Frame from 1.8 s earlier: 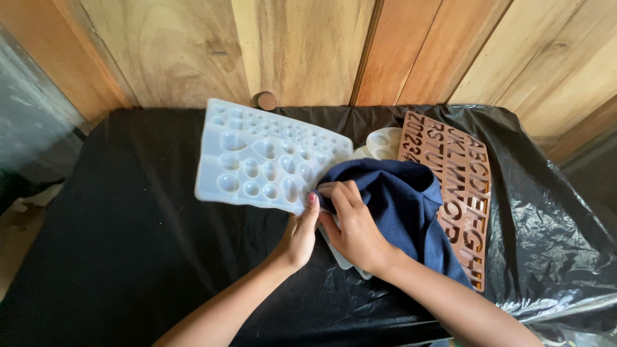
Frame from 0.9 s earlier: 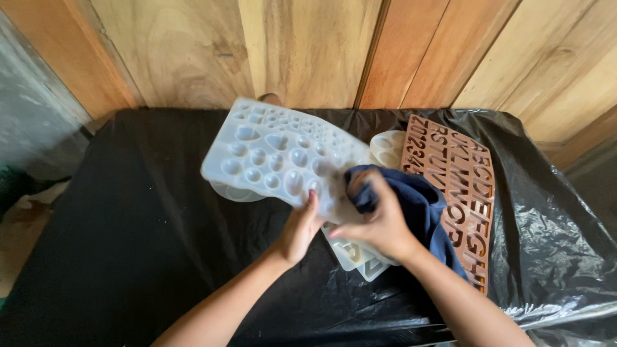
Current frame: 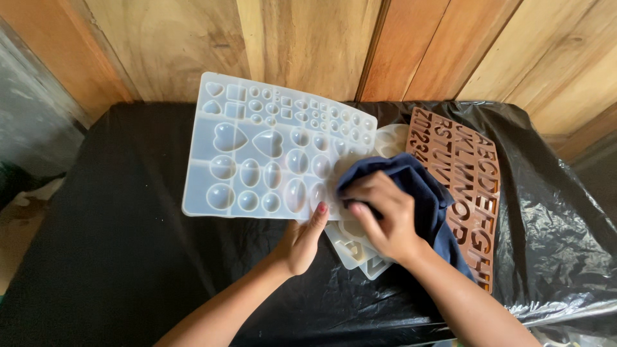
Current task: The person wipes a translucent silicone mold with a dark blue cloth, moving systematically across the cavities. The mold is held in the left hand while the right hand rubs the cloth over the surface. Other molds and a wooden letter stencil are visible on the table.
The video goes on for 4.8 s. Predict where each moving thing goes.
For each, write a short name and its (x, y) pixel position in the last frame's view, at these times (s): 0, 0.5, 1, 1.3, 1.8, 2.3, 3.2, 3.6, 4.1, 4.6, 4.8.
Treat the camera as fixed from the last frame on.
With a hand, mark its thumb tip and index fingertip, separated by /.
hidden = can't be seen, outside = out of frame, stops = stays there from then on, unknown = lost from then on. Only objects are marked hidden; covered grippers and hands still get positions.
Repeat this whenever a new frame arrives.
translucent rectangular gem silicone mold: (281, 154) (302, 148) (298, 150) (296, 154) (292, 150) (286, 159) (299, 151) (286, 150) (281, 146) (266, 146) (267, 155)
dark blue cloth: (415, 193) (417, 196) (417, 197) (419, 201) (422, 199) (407, 206) (413, 209) (424, 205) (420, 205) (402, 201) (402, 202)
left hand: (323, 202)/(331, 177) (339, 205)/(342, 183) (326, 191)/(323, 170) (311, 192)/(315, 174) (311, 196)/(312, 174) (305, 185)/(330, 176) (322, 191)/(323, 174) (296, 174)/(307, 152) (293, 179)/(302, 153) (289, 175)/(305, 155) (285, 169)/(317, 154)
right hand: (358, 198)/(347, 194) (342, 192)/(354, 175) (359, 183)/(344, 175) (377, 167)/(368, 157) (376, 177)/(370, 169) (325, 210)/(326, 200) (322, 212)/(334, 215) (375, 172)/(386, 183) (367, 172)/(392, 153) (318, 215)/(324, 192) (331, 208)/(324, 193)

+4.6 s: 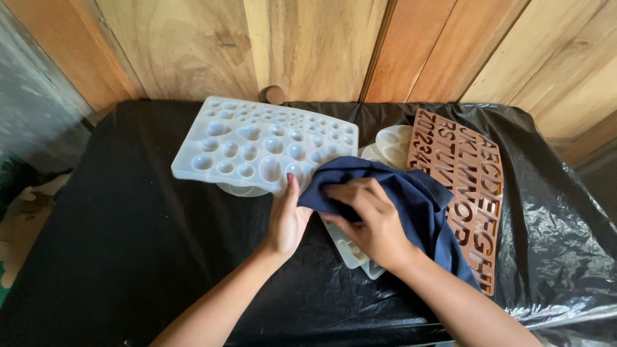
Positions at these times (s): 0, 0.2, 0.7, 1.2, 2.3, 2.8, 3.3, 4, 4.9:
translucent rectangular gem silicone mold: (272, 147) (273, 155) (282, 151) (292, 151) (273, 152) (286, 151) (290, 143) (287, 141) (296, 142)
dark blue cloth: (407, 202) (407, 203) (408, 206) (411, 207) (407, 205) (410, 203) (419, 208) (420, 197) (418, 197)
left hand: (294, 175)/(310, 155) (290, 169)/(322, 155) (303, 177)/(337, 174) (307, 182)/(328, 165) (298, 177)/(324, 162) (313, 189)/(328, 170) (296, 170)/(303, 151) (294, 177)/(305, 157) (291, 172)/(314, 156)
right hand: (323, 215)/(329, 193) (336, 208)/(329, 193) (336, 210)/(328, 192) (346, 221)/(338, 206) (327, 205)/(333, 178) (332, 219)/(335, 197) (385, 167)/(394, 171) (344, 193)/(345, 163) (347, 198)/(352, 195)

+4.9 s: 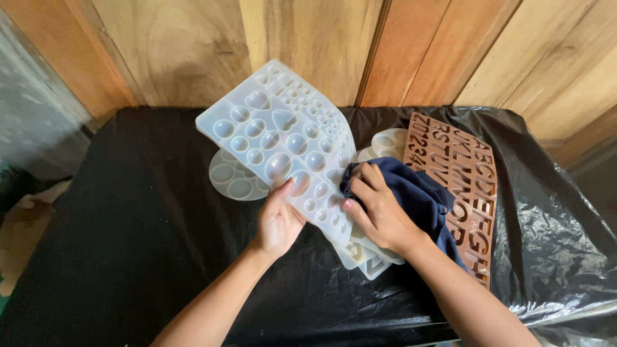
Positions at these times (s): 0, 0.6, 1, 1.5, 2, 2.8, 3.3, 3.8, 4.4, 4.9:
translucent rectangular gem silicone mold: (294, 145) (285, 139) (296, 138) (288, 138) (305, 145) (296, 149) (297, 150) (311, 150) (308, 153) (301, 154)
dark blue cloth: (413, 198) (415, 196) (413, 197) (409, 196) (415, 199) (421, 204) (426, 205) (426, 208) (421, 204) (406, 219)
left hand: (289, 175)/(312, 159) (291, 184)/(301, 164) (300, 187)/(304, 164) (303, 182)/(308, 158) (326, 197)/(319, 166) (308, 188)/(304, 165) (299, 201)/(302, 170) (301, 203)/(313, 175) (299, 195)/(311, 169) (276, 183)/(300, 154)
right hand: (344, 199)/(349, 196) (343, 194)/(343, 180) (349, 186)/(345, 185) (341, 203)/(335, 198) (339, 209)/(355, 181) (387, 167)/(382, 165) (358, 173)/(373, 147) (357, 186)/(361, 161) (365, 191)/(362, 164) (391, 164)/(380, 143)

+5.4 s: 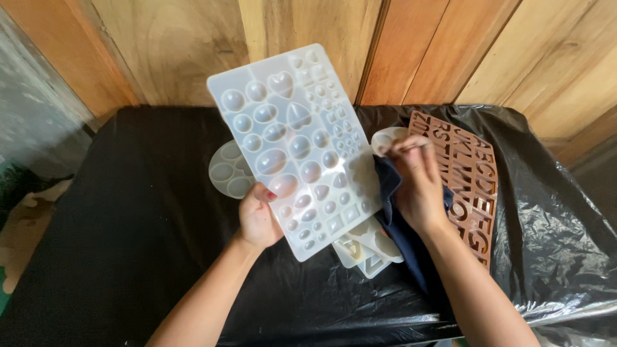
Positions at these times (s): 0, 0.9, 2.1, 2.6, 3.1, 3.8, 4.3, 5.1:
translucent rectangular gem silicone mold: (303, 154) (304, 153) (311, 164) (302, 159) (312, 166) (309, 167) (305, 162) (298, 169)
dark blue cloth: (401, 222) (419, 211) (416, 205) (403, 225) (401, 228) (422, 210) (402, 220) (402, 219)
left hand: (274, 187)/(296, 157) (279, 195)/(300, 165) (293, 196)/(314, 179) (274, 186)/(295, 164) (279, 188)/(301, 168) (281, 185)/(299, 167) (275, 178)/(294, 168) (267, 189)/(280, 164)
right hand: (419, 148)/(403, 147) (357, 184)/(378, 147) (365, 195)/(358, 158) (372, 172)/(376, 148) (359, 203)/(359, 185) (368, 192)/(362, 167) (370, 170)/(372, 154) (365, 185)/(361, 180)

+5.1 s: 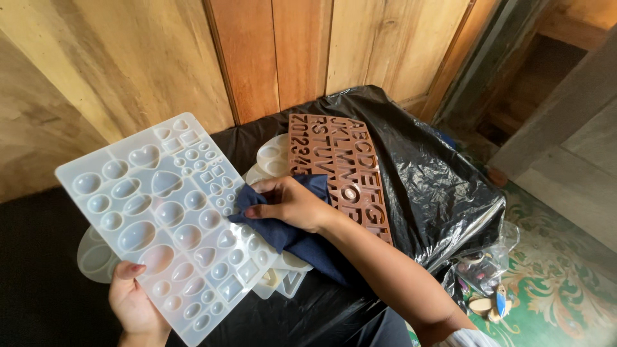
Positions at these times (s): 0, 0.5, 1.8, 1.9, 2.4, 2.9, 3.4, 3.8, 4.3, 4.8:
translucent rectangular gem silicone mold: (174, 224) (195, 220) (180, 222) (180, 222) (177, 220) (172, 221) (165, 227) (171, 225) (176, 223) (173, 228)
dark blue cloth: (294, 231) (319, 206) (321, 209) (321, 209) (320, 207) (311, 211) (301, 210) (308, 208) stops
left hand: (139, 262)/(151, 226) (167, 259)/(184, 213) (151, 261)/(164, 221) (151, 261)/(164, 219) (146, 258)/(161, 219) (142, 256)/(165, 216) (140, 259)/(170, 215) (160, 259)/(181, 213) (162, 260)/(182, 214) (160, 262)/(177, 216)
right hand: (246, 214)/(242, 210) (256, 212)/(262, 213) (249, 196)/(250, 187) (246, 198)/(248, 189) (234, 216)/(243, 193) (272, 172)/(273, 174) (228, 223)/(225, 207) (229, 227)/(225, 207) (240, 231)/(235, 218) (240, 229)/(234, 220)

